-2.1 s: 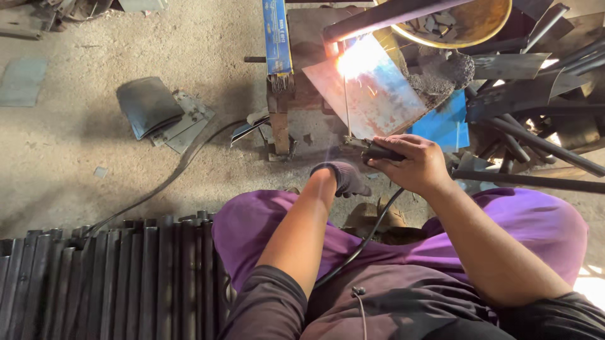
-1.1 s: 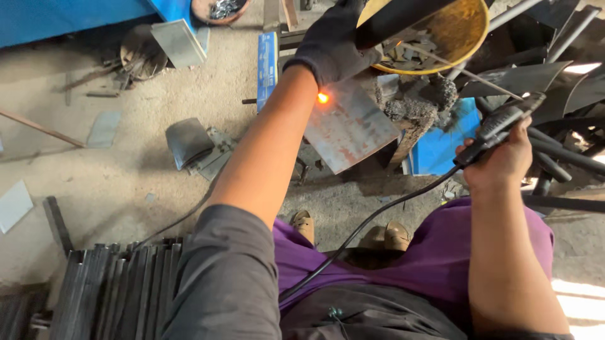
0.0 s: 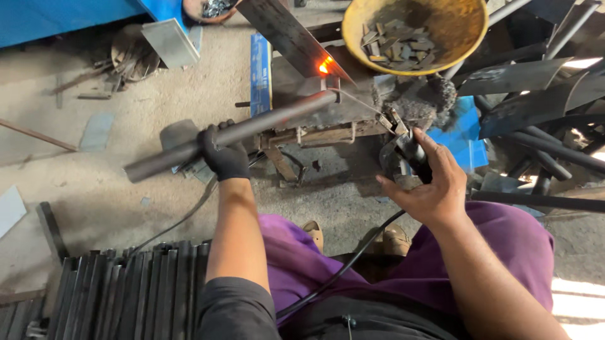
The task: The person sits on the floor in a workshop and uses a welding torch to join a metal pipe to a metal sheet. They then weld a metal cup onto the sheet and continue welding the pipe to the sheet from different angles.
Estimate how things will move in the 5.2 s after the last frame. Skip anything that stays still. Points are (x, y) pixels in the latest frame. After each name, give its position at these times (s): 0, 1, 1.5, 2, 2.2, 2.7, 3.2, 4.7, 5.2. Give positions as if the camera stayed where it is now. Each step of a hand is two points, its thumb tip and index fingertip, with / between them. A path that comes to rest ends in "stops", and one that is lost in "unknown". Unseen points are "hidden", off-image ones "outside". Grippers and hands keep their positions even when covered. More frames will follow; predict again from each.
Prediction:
left hand: (210, 127)/(211, 129) (220, 134)/(221, 134) (223, 133)/(222, 134) (220, 130)/(214, 133) (220, 128)/(212, 130) stops

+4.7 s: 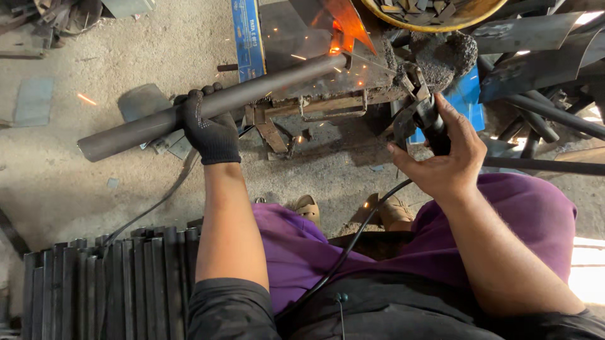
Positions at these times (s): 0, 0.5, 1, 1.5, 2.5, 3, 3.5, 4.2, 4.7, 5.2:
steel pipe with welded metal blade: (253, 91) (255, 92) (255, 91) (257, 89) (379, 94) (418, 93) (421, 89) (423, 87) (417, 95) (419, 98)
welding electrode holder with cable: (429, 118) (427, 118) (429, 117) (427, 118) (528, 86) (481, 77) (476, 69) (476, 71) (466, 84) (463, 83)
left hand: (197, 96)/(187, 99) (196, 95)/(189, 97) (196, 96)/(186, 97) (199, 94)/(191, 97) (431, 169)/(436, 160) (469, 181)/(463, 182) (473, 175)/(469, 176) (476, 172)/(469, 173) (471, 178)/(465, 179) (470, 175)/(468, 177)
right hand: (392, 146)/(438, 98) (391, 146)/(436, 98) (393, 147)/(439, 100) (392, 148)/(437, 99) (469, 126)/(540, 58) (450, 127)/(491, 59) (448, 120)/(486, 53) (448, 122)/(488, 56) (442, 131)/(479, 72) (443, 129)/(478, 73)

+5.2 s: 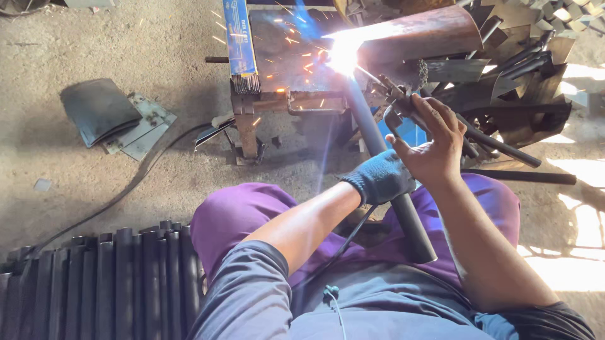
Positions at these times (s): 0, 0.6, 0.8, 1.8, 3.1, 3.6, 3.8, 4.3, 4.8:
steel pipe with welded metal blade: (367, 123) (365, 122) (365, 123) (343, 105) (286, 93) (284, 93) (285, 92) (283, 92) (278, 91)
welding electrode holder with cable: (406, 105) (405, 105) (403, 104) (443, 111) (379, 118) stops
left hand: (405, 184)/(404, 186) (402, 185)/(399, 184) (402, 185)/(399, 186) (359, 142)/(362, 139) (273, 101)/(253, 85) (272, 98)/(250, 83) (270, 96)/(248, 81) (266, 96)/(244, 79) (260, 91)/(239, 75)
right hand: (392, 141)/(417, 97) (390, 143)/(416, 98) (389, 140)/(416, 96) (411, 130)/(452, 96) (364, 145)/(390, 111) (362, 147)/(386, 114) stops

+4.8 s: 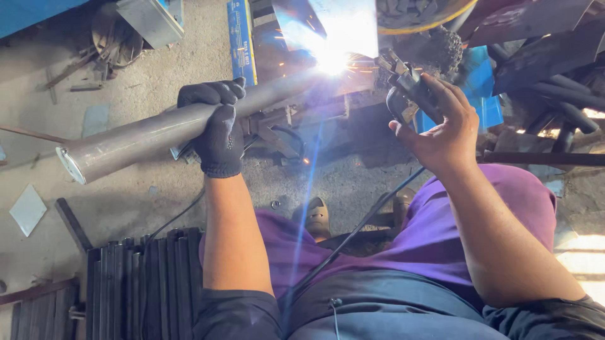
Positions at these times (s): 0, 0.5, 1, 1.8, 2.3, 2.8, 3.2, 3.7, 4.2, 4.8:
steel pipe with welded metal blade: (257, 98) (254, 89) (251, 80) (250, 68) (250, 64) (251, 68) (243, 72) (231, 77) (227, 81) (226, 81)
welding electrode holder with cable: (412, 86) (409, 87) (405, 92) (406, 100) (403, 114) (392, 126) (382, 131) (374, 130) (368, 132) (359, 135)
left hand: (233, 108)/(212, 97) (228, 92)/(207, 82) (225, 71)/(205, 66) (225, 52)/(204, 50) (227, 46)/(206, 46) (228, 50)/(207, 52) (207, 56)/(191, 60) (167, 75)/(157, 76) (158, 88)/(147, 90) (157, 91)/(146, 93)
right hand: (395, 125)/(426, 76) (393, 125)/(423, 77) (389, 127)/(420, 80) (386, 131)/(415, 90) (382, 139)/(414, 106) (381, 147)/(405, 116) (377, 149)/(395, 120) (374, 150)/(383, 120) (371, 148)/(377, 122) (367, 149)/(365, 129)

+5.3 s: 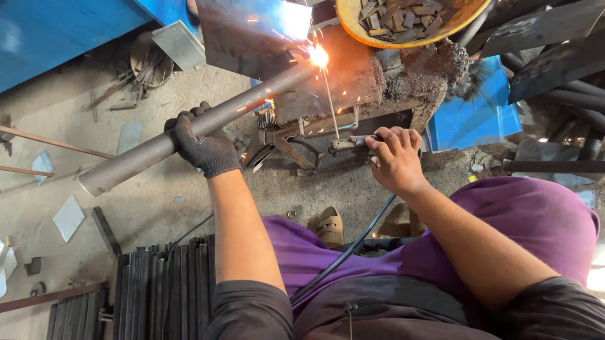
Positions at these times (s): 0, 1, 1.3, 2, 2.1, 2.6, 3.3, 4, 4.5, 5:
steel pipe with welded metal blade: (241, 104) (242, 106) (242, 107) (243, 107) (244, 107) (244, 110) (304, 123) (373, 149) stops
welding electrode holder with cable: (365, 145) (365, 146) (364, 144) (367, 140) (368, 141) (411, 117) (442, 106) (444, 106) (432, 104) (436, 106)
left hand: (184, 118)/(176, 119) (185, 120)/(179, 122) (184, 122)/(177, 123) (185, 125)/(178, 126) (185, 125)/(178, 126) (188, 124)/(181, 126) (330, 140)/(317, 133) (396, 229)/(399, 226) (397, 229)/(400, 226) (398, 228)/(404, 224)
right hand: (374, 160)/(367, 141) (373, 160)/(367, 142) (372, 158)/(368, 141) (372, 159)/(371, 138) (371, 157)/(372, 137) (384, 139)/(421, 109) (415, 134)/(453, 92) (425, 142)/(456, 95) (419, 138)/(441, 93) (423, 133)/(445, 94)

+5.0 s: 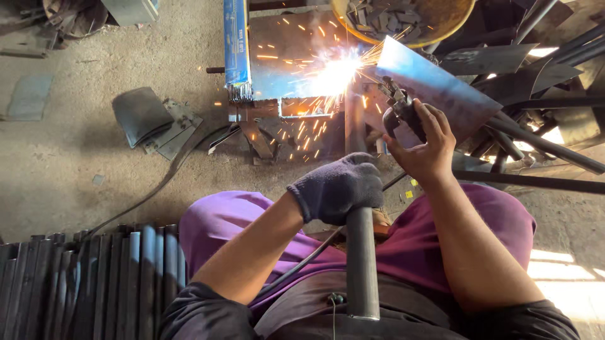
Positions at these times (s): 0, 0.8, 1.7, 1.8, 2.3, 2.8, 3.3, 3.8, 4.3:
steel pipe with welded metal blade: (356, 137) (357, 137) (356, 133) (355, 131) (347, 130) (344, 131) (341, 128) (343, 125) (342, 123)
left hand: (366, 212)/(374, 208) (364, 213)/(375, 204) (361, 204)/(371, 196) (360, 203)/(370, 194) (349, 199)/(359, 186) (348, 201)/(356, 186) (340, 162)/(351, 165) (345, 185)/(347, 178) (340, 185)/(341, 178)

